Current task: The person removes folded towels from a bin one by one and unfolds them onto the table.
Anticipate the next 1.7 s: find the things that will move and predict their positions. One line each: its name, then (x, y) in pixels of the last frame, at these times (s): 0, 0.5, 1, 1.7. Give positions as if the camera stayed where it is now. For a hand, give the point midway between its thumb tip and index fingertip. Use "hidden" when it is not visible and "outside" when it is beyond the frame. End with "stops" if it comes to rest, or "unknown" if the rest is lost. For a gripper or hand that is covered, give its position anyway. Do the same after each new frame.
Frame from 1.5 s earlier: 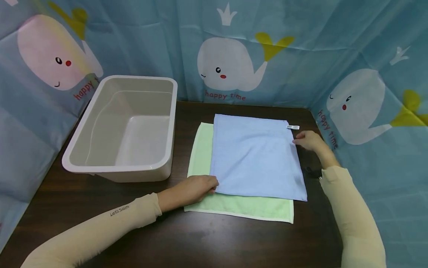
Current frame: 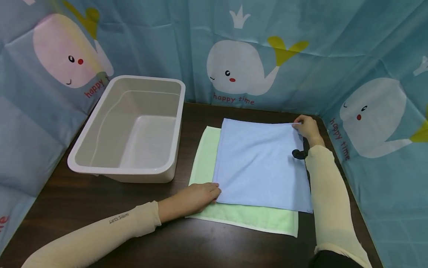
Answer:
left hand: (210, 201) (217, 202) (220, 190) (216, 186)

